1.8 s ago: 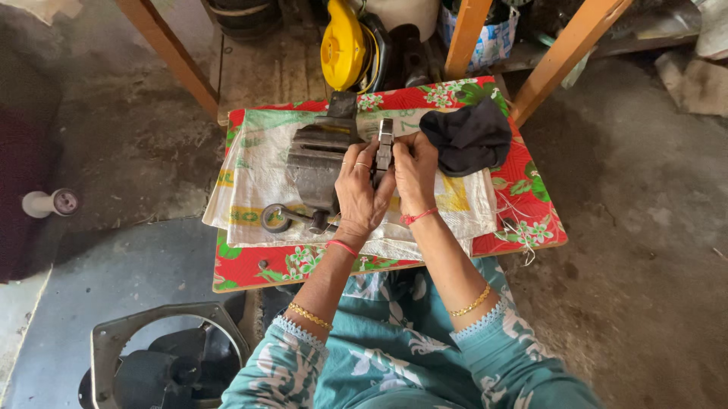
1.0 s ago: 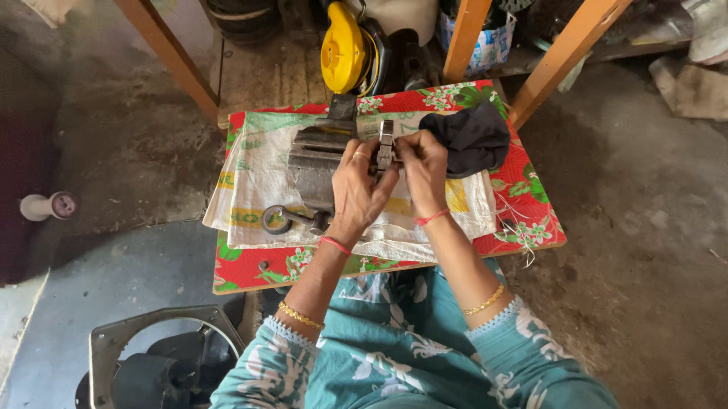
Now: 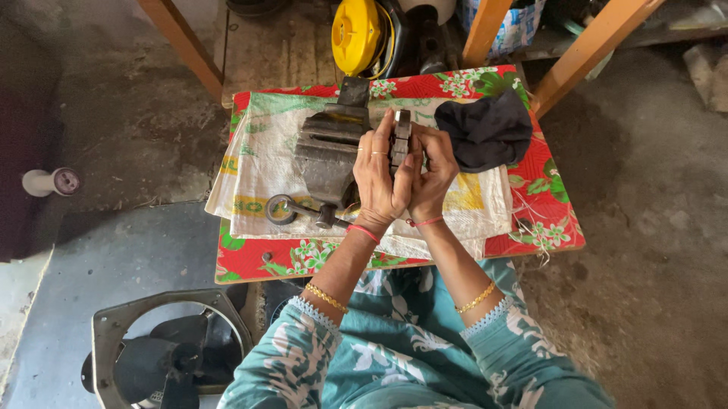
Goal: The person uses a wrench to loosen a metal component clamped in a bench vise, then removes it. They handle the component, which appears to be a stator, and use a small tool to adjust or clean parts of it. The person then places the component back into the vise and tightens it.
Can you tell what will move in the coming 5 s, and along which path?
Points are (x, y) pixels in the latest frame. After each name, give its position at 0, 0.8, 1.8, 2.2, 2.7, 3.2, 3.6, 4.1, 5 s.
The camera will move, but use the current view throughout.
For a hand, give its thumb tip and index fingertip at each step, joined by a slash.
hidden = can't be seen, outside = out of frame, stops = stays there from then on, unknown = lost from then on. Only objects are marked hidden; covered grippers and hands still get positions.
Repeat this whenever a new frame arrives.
left hand: (411, 158)/(385, 110) (377, 173)/(383, 147) (371, 210)/(372, 205) (363, 222)/(357, 221) (395, 182)/(385, 183) (392, 170)/(383, 171) (378, 156)/(371, 157) (353, 204)/(345, 211) (384, 153)/(375, 159)
right hand: (414, 141)/(412, 133) (398, 166)/(393, 177) (390, 225)/(383, 200) (375, 221)/(380, 218) (411, 186)/(417, 181) (407, 183)/(412, 170) (421, 170)/(416, 153) (411, 181)/(412, 179) (413, 156)/(417, 154)

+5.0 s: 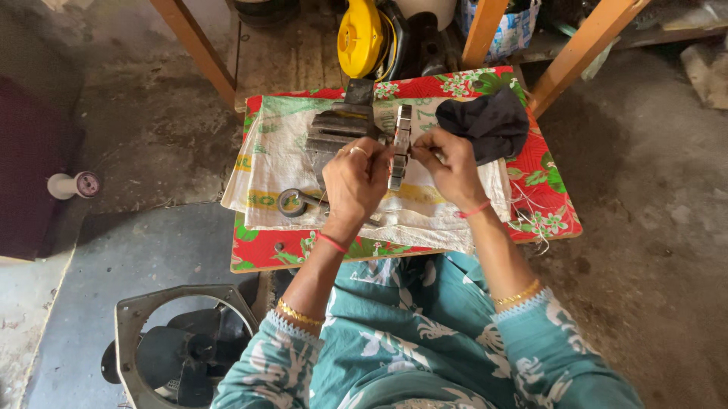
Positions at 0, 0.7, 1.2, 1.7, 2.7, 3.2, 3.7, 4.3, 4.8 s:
left hand: (388, 149)/(380, 155) (357, 178)/(349, 190) (374, 211)/(366, 215) (371, 211)/(366, 215) (383, 155)/(374, 162) (347, 167)/(339, 180) (376, 213)/(367, 218) (397, 180)/(384, 184) (385, 153)/(375, 162)
right hand: (416, 153)/(420, 151) (425, 157)/(427, 155) (391, 205)/(393, 199) (372, 224)/(374, 215) (412, 157)/(418, 153) (420, 152)/(423, 149) (385, 210)/(378, 195) (406, 183)/(411, 177) (408, 155)/(415, 151)

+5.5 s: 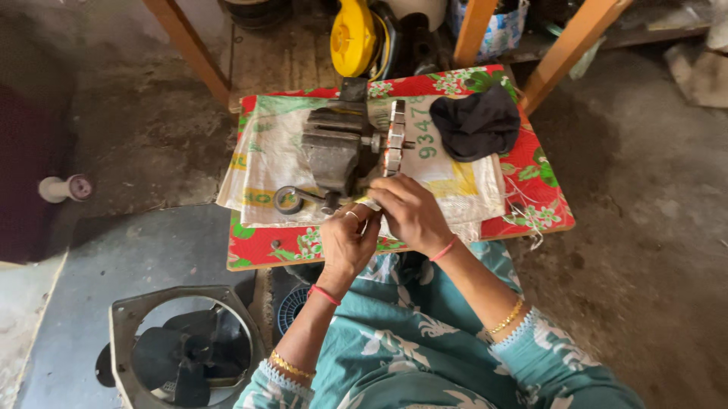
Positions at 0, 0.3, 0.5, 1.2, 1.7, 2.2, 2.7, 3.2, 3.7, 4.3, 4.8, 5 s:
left hand: (378, 214)/(373, 214) (382, 202)/(375, 205) (392, 189)/(384, 194) (372, 152)/(364, 163) (359, 166)/(354, 174) (380, 205)/(371, 214) (388, 188)/(376, 200) (370, 149)/(361, 163) (356, 168)/(349, 171) (383, 206)/(377, 214) (397, 198)/(393, 200) (386, 170)/(382, 175)
right hand: (381, 206)/(370, 191) (391, 193)/(395, 184) (407, 176)/(408, 171) (413, 145)/(406, 153) (417, 156)/(420, 140) (385, 203)/(377, 192) (408, 173)/(409, 167) (405, 155)/(411, 158) (418, 152)/(423, 150) (398, 201)/(383, 183) (409, 182)/(407, 177) (412, 161)/(415, 157)

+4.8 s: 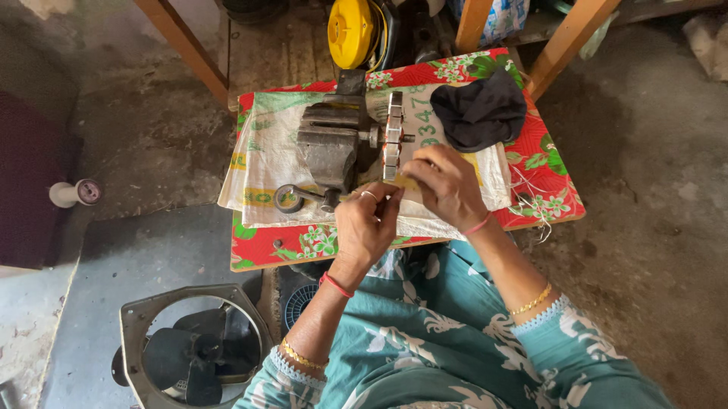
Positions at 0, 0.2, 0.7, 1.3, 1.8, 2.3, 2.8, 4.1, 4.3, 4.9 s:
left hand: (400, 192)/(395, 194) (388, 163)/(383, 169) (367, 142)/(363, 148) (376, 168)/(376, 178) (395, 199)/(389, 207) (415, 213)/(399, 217) (408, 203)/(397, 213) (394, 192)/(375, 176) (391, 168)/(365, 143) (397, 165)/(385, 138)
right hand: (411, 175)/(409, 170) (414, 153)/(417, 149) (410, 146)/(421, 146) (393, 162)/(405, 147) (380, 155)/(404, 158) (383, 155)/(404, 158) (373, 152)/(408, 151) (439, 113)/(427, 99) (414, 144)/(413, 142) (410, 150)/(411, 150)

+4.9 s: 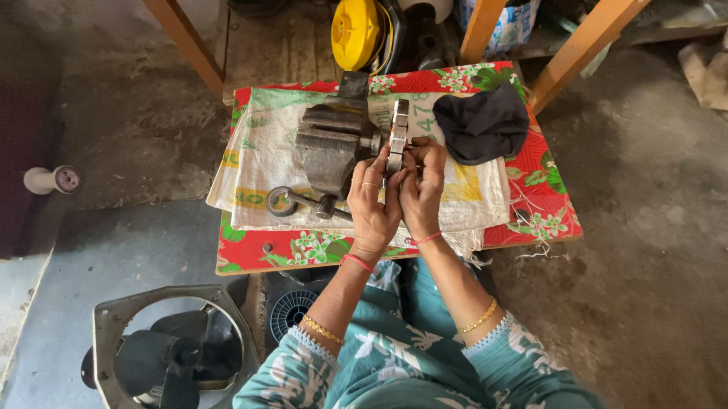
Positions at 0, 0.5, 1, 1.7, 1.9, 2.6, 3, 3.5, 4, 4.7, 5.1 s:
round metal stator with copper windings: (398, 141) (394, 138) (398, 136) (396, 131) (403, 133) (390, 144) (396, 144) (395, 146) (390, 153) (378, 156) (381, 153)
crumpled black cloth: (482, 125) (482, 125) (482, 125) (482, 125) (482, 125) (482, 125) (482, 125) (482, 125) (496, 142) (501, 160) (501, 160)
left hand: (395, 173)/(385, 145) (398, 165)/(385, 143) (400, 157)/(389, 130) (406, 131)/(385, 133) (432, 110)/(392, 96) (340, 120)/(297, 109) (323, 112)/(300, 119) (310, 108)/(305, 113) (312, 103)/(310, 108) (307, 99)/(310, 106) (309, 97)/(312, 106)
right hand: (409, 158)/(410, 158) (408, 144)/(412, 154) (408, 135)/(409, 146) (428, 137)/(421, 142) (429, 143)/(422, 149) (428, 140)/(414, 142) (416, 92)/(386, 106) (414, 89)/(385, 108) (412, 101)/(387, 116) (436, 133)/(406, 119) (343, 182)/(398, 105)

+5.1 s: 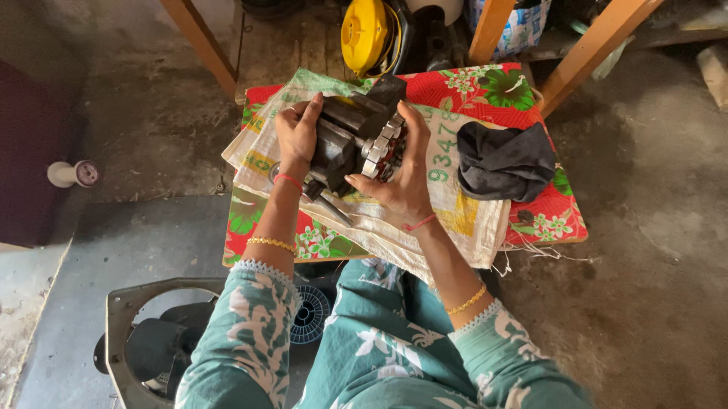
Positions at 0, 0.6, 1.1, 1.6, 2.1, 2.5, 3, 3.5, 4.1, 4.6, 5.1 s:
round metal stator with copper windings: (386, 151) (389, 151) (390, 151) (386, 155) (390, 155) (383, 146) (399, 143) stops
crumpled black cloth: (506, 160) (506, 160) (506, 160) (506, 160) (506, 160) (506, 160) (505, 144) stops
left hand: (318, 97)/(321, 106) (322, 92)/(325, 102) (321, 93)/(321, 115) (317, 96)/(321, 110) (320, 98)/(322, 107) (315, 95)/(315, 116) (317, 98)/(314, 116) (349, 183)/(303, 156) (289, 135)/(294, 143) (290, 146)/(281, 153) (370, 220)/(313, 175)
right hand: (348, 179)/(404, 104) (425, 154)/(426, 105) (396, 170)/(396, 151) (400, 168)/(391, 150) (416, 153)/(397, 146) (353, 139)/(388, 99) (384, 139)/(397, 98) stops

